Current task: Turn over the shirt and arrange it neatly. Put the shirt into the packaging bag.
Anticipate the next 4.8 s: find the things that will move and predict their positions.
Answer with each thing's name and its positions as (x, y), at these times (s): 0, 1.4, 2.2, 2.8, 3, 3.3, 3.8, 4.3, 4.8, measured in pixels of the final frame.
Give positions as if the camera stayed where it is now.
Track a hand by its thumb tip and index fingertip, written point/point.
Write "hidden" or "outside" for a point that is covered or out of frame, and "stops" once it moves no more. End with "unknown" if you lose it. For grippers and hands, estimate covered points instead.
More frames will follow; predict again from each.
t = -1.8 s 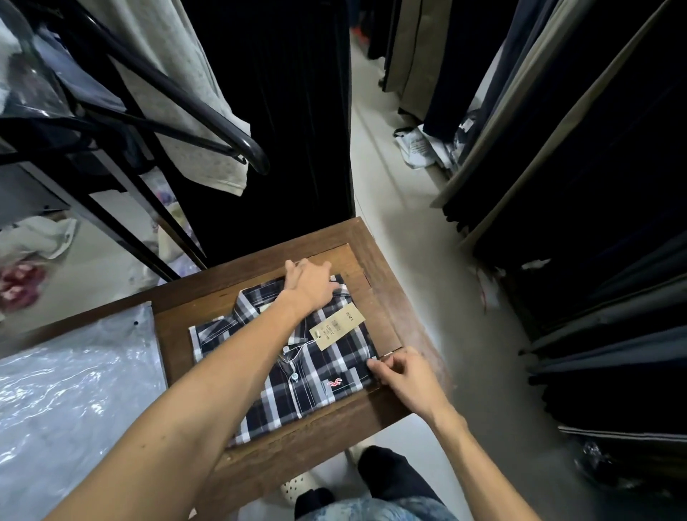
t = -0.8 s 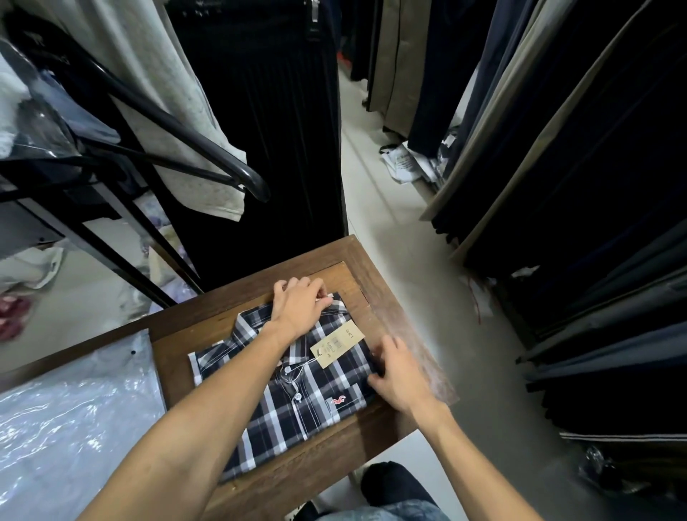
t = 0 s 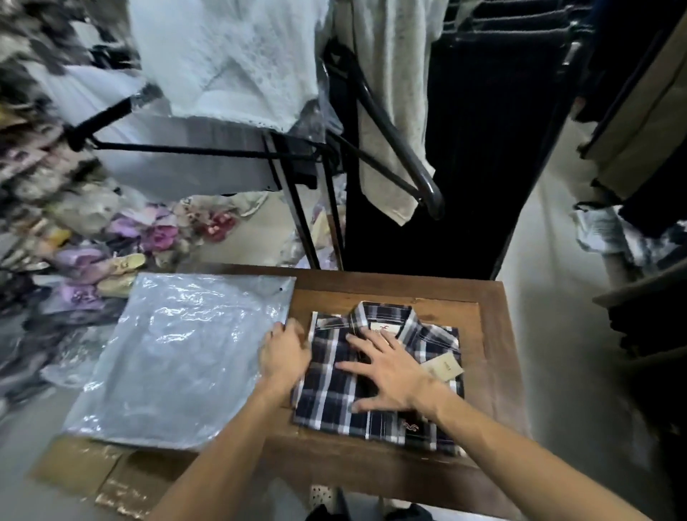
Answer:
folded plaid shirt with tag: (378, 378) (330, 386) (328, 383) (333, 385) (335, 391) (325, 390) (317, 386) (308, 377) (287, 379)
clear plastic packaging bag: (188, 354) (129, 351) (142, 339) (154, 342) (153, 347) (155, 349) (160, 354) (163, 356) (165, 351)
left hand: (304, 344)/(299, 335) (253, 349)/(254, 351) (262, 343)/(263, 348) (268, 353)/(271, 354) (271, 357)/(275, 357) (277, 357)/(281, 359) (280, 367)/(283, 361) (282, 363)/(284, 354) (275, 364)/(280, 353)
right hand: (347, 409)/(337, 360) (273, 360)/(271, 349) (286, 321)/(295, 318) (327, 333)/(334, 322) (333, 338)/(333, 332) (306, 335)/(308, 322) (349, 347)/(356, 341) (360, 357)/(368, 353) (328, 374)/(331, 372)

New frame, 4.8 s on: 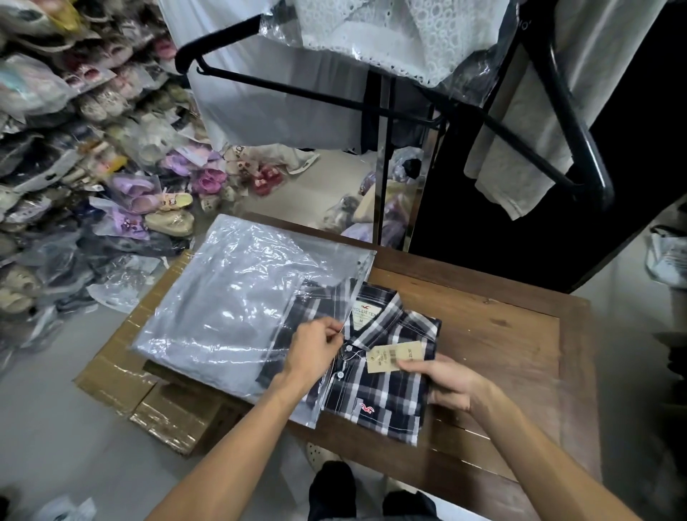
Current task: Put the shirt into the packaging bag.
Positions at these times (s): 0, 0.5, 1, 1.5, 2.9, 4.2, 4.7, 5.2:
folded plaid shirt with tag: (349, 357) (347, 337) (332, 322) (316, 323) (258, 313) stops
left hand: (334, 338)/(339, 328) (333, 332)/(336, 323) (347, 331)/(352, 320) (353, 328)/(353, 319) (347, 335)/(352, 328) (313, 318)/(313, 294) (320, 322)/(327, 296) (355, 284)/(376, 262)
right hand: (393, 361)/(389, 358) (386, 340)/(382, 336) (372, 359)/(364, 342) (379, 322)/(382, 319) (399, 302)/(346, 308) (342, 316)/(337, 320) (356, 314)/(353, 320) (381, 265)/(379, 271)

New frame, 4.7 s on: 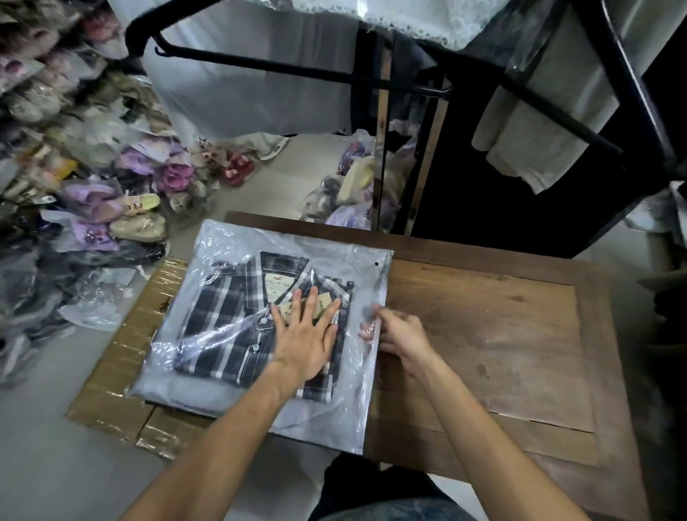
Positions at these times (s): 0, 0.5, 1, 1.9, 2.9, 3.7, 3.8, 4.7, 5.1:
left hand: (334, 324)/(336, 295) (364, 278)/(382, 251) (367, 274)/(383, 255) (381, 281)/(386, 253) (360, 340)/(374, 306) (346, 385)/(371, 309) (347, 388)/(371, 309) (352, 429)/(384, 340) (360, 424)/(384, 354)
right hand: (371, 310)/(368, 317) (388, 253)/(387, 260) (393, 250)/(400, 268) (385, 289)/(384, 303) (383, 322)/(383, 333) (375, 361)/(371, 366) (374, 366)/(370, 370) (370, 407)/(368, 419) (374, 411)/(370, 420)

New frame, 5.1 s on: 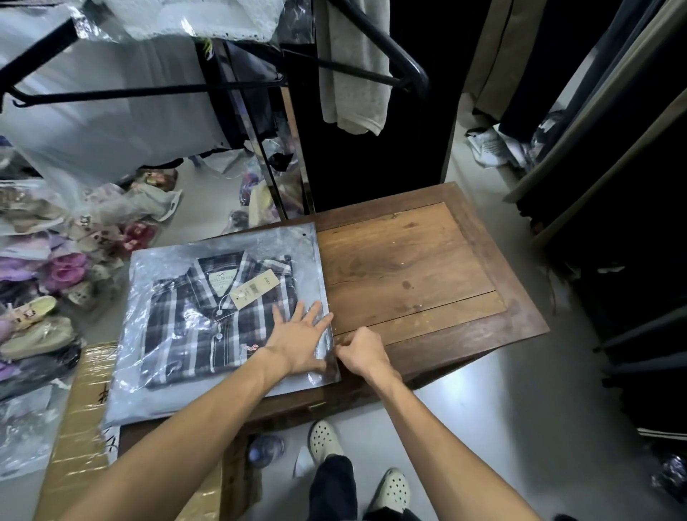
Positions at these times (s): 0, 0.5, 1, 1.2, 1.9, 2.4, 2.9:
clear plastic packaging bag: (223, 321) (224, 319) (225, 315) (227, 315) (215, 336) (214, 334) (209, 332)
left hand: (331, 368)/(329, 307) (338, 363)/(331, 303) (253, 311)/(270, 288) (251, 308)/(262, 276) (202, 297)/(203, 283) (198, 321)/(174, 301) (195, 316)/(175, 302)
right hand: (338, 351)/(338, 361) (335, 361)/(352, 362) (274, 351)/(276, 340) (236, 342)/(244, 331) (214, 323)/(234, 302) (218, 343)/(212, 298) (219, 313)/(232, 280)

